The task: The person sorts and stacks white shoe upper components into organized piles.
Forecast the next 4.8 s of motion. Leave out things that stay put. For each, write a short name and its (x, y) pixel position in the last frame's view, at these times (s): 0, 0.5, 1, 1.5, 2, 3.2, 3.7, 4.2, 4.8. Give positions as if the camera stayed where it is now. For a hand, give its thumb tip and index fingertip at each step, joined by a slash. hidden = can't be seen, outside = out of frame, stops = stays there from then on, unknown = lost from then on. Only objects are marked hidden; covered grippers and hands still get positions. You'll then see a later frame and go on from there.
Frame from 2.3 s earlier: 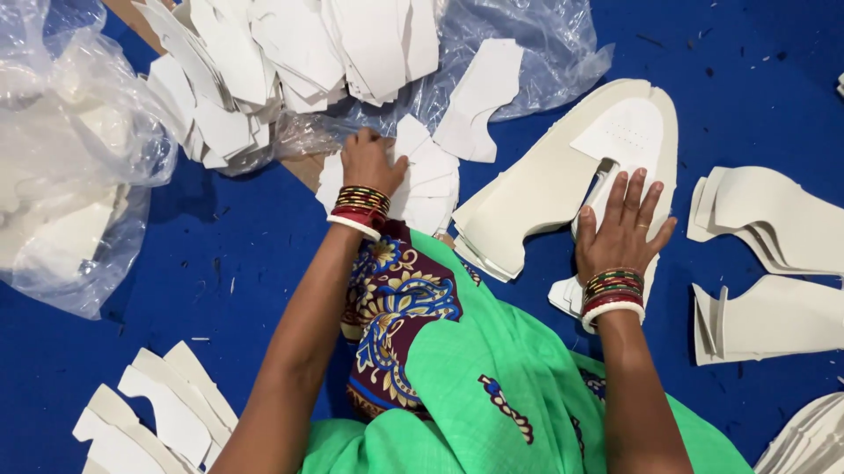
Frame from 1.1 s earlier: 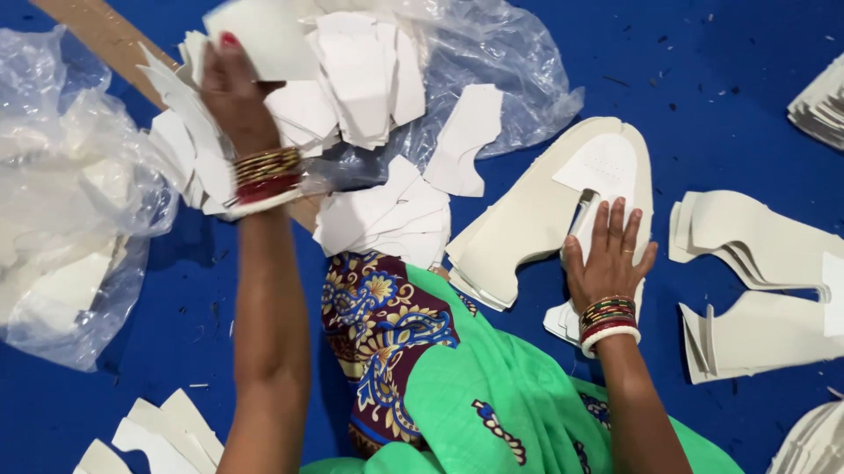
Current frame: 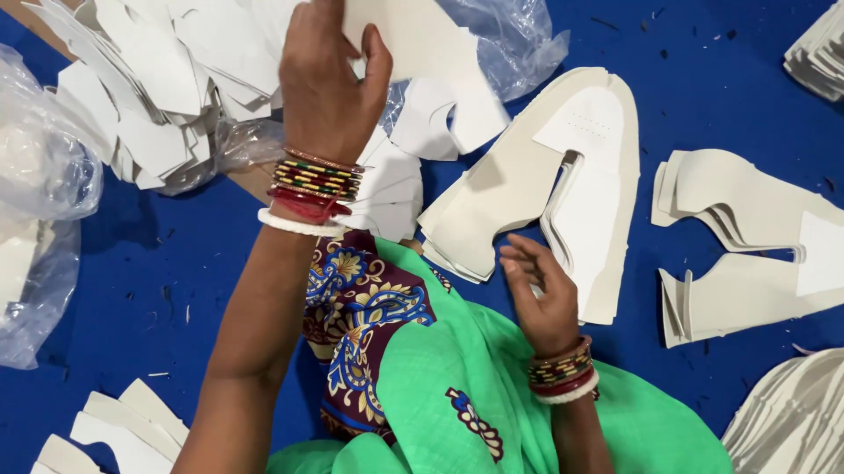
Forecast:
white shoe side panel: (433, 55) (468, 79) (468, 95) (468, 95) (468, 95) hidden hidden hidden hidden
white shoe side panel: hidden hidden (309, 12) (300, 10) (320, 13) (466, 76) (473, 106) stops
white shoe side panel: hidden hidden hidden hidden hidden outside outside (321, 24) (491, 256)
left hand: (367, 28)/outside (484, 42)/(459, 4) (358, 88)/(354, 74) (349, 76)/(272, 27) (297, 9)/outside (458, 95)/(437, 41) outside outside (445, 231)/(456, 207)
right hand: (510, 264)/(513, 238) (518, 271)/(517, 253) (521, 266)/(519, 250) (518, 264)/(516, 249) (521, 263)/(523, 244) (470, 220)/(468, 194) (506, 268)/(501, 251) (516, 280)/(511, 263) (535, 278)/(464, 261)

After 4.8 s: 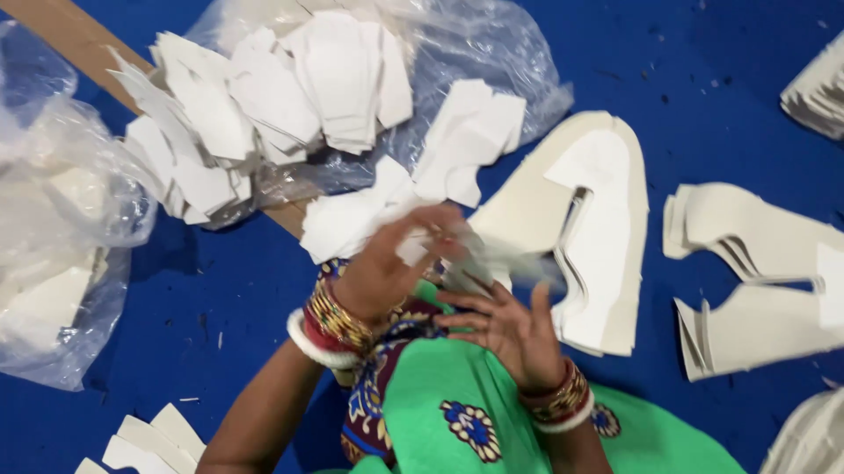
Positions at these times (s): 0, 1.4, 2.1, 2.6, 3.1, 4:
white shoe side panel: (481, 261) (543, 241) (555, 214) (549, 224) (552, 227) (572, 222)
left hand: (439, 240)/(447, 219) (367, 205)/(338, 180) (500, 209)/(510, 169) (493, 228)/(502, 186) (494, 223)/(500, 183) (503, 217)/(509, 179)
right hand: (530, 283)/(466, 274) (545, 315)/(573, 241) (568, 248)/(591, 211) stops

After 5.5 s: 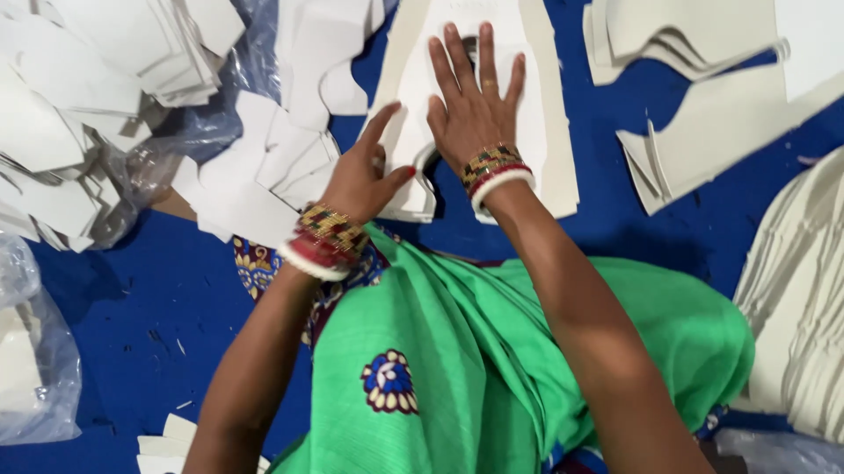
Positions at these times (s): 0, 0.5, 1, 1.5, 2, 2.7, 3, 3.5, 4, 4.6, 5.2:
white shoe side panel: (320, 50) (320, 50) (320, 50) (320, 50) (320, 50) (320, 50) (320, 50) (320, 50) (320, 50) (333, 8) (593, 31)
cream U-shaped shoe upper with white toe patch: (738, 53) (738, 53) (738, 53) (738, 53) (783, 76) (839, 46) outside (494, 41) (472, 27) (487, 35) (487, 23)
left hand: (411, 173)/(388, 100) (401, 203)/(402, 183) (410, 201)/(404, 189) (473, 167)/(448, 97) (495, 196)/(481, 118) (476, 147)/(471, 91) (399, 59)/outside (409, 121)/(407, 91) (421, 144)/(398, 106) (342, 9)/(323, 6) (443, 34)/outside
right hand: (437, 101)/(435, 37) (439, 92)/(442, 34) (438, 92)/(438, 34) (473, 56)/(462, 29) (721, 103)/(818, 95) (824, 105)/outside (756, 77)/outside (556, 75)/outside (446, 46)/outside (475, 15)/outside (608, 0)/outside

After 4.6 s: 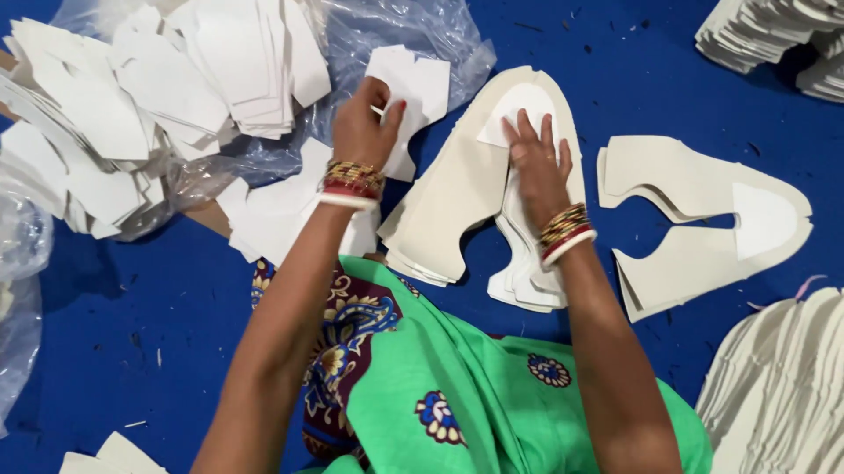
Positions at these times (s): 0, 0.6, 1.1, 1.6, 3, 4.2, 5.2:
white shoe side panel: (402, 105) (598, 198) (532, 208) (532, 201) (525, 195) (536, 195) (538, 189)
left hand: (402, 106)/(385, 97) (489, 160)/(510, 135) (488, 155)/(512, 144) (481, 150)/(507, 142) (499, 187)/(506, 133) (515, 177)/(526, 135) (521, 237)/(529, 131)
right hand: (508, 154)/(513, 115) (608, 185)/(599, 170) (533, 179)/(548, 173) (534, 175)/(554, 168) (519, 166)/(545, 158) (531, 268)/(534, 252) (518, 246)/(559, 236)

